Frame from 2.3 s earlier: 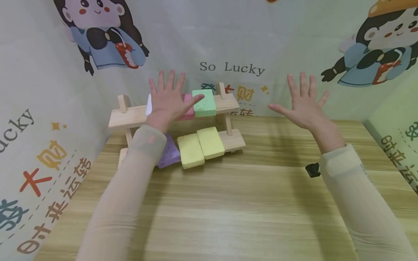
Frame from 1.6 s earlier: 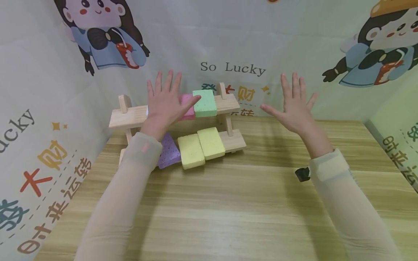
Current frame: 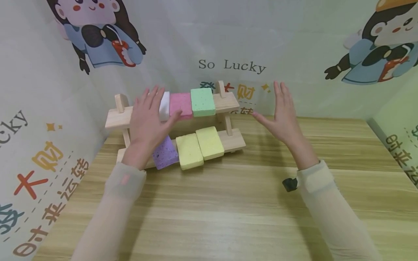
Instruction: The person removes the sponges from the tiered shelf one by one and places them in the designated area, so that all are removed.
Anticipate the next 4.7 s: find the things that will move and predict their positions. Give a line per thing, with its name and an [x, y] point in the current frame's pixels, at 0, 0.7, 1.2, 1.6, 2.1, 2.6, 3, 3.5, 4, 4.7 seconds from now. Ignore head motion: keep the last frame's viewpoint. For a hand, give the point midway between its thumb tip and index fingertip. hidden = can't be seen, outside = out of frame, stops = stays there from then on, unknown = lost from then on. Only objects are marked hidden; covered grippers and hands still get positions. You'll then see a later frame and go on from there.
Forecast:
left hand: [170, 101] [152, 118] [134, 130] [129, 139] [128, 148] [121, 155] stops
right hand: [256, 99] [245, 106] [235, 109] [227, 110] [220, 112] [217, 111] [213, 109] [208, 108] stops

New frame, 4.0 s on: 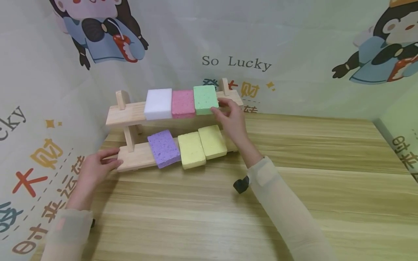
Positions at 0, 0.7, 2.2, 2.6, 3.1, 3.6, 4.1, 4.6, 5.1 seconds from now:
green sponge: [206, 99] [206, 99] [213, 96] [218, 94] [226, 93] [234, 93] [242, 94] [250, 96] [256, 100]
right hand: [209, 105] [211, 105] [217, 103] [222, 102] [230, 101] [238, 101] [245, 102] [252, 104] [257, 108]

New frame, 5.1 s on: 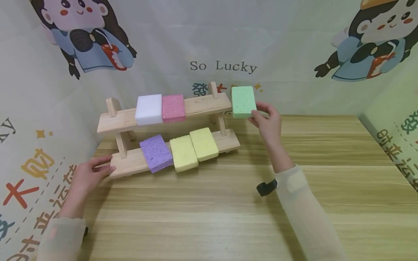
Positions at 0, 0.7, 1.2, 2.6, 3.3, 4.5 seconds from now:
green sponge: [244, 102] [251, 106] [253, 110] [253, 119] [253, 127] [252, 129]
right hand: [245, 109] [251, 114] [254, 117] [254, 125] [254, 131] [255, 135]

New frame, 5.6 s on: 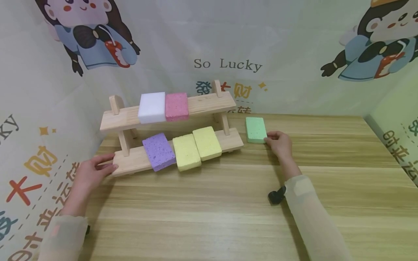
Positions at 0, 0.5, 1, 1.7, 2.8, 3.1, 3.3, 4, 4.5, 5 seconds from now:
right hand: [258, 136] [258, 135] [259, 133] [259, 126] [232, 111] [220, 109] [214, 109] [199, 109] [192, 110] [187, 111]

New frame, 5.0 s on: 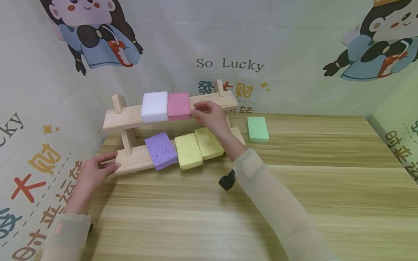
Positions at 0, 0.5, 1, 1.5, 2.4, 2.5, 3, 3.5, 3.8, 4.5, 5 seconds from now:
pink sponge: [179, 105] [179, 105] [180, 105] [183, 104] [189, 101] [190, 100] [200, 96] [216, 94] [225, 95] [248, 95] [260, 97]
right hand: [189, 110] [187, 109] [187, 109] [190, 109] [196, 107] [197, 107] [206, 102] [221, 103] [229, 104] [249, 105] [260, 107]

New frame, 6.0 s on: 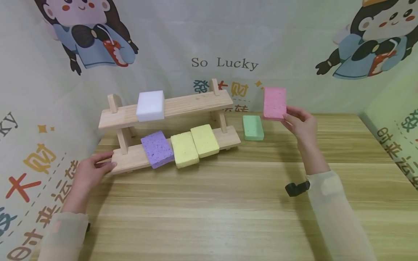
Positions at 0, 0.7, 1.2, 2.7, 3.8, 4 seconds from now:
pink sponge: [275, 104] [279, 109] [279, 113] [276, 123] [273, 128] [273, 128]
right hand: [274, 113] [278, 117] [279, 120] [275, 128] [272, 131] [271, 132]

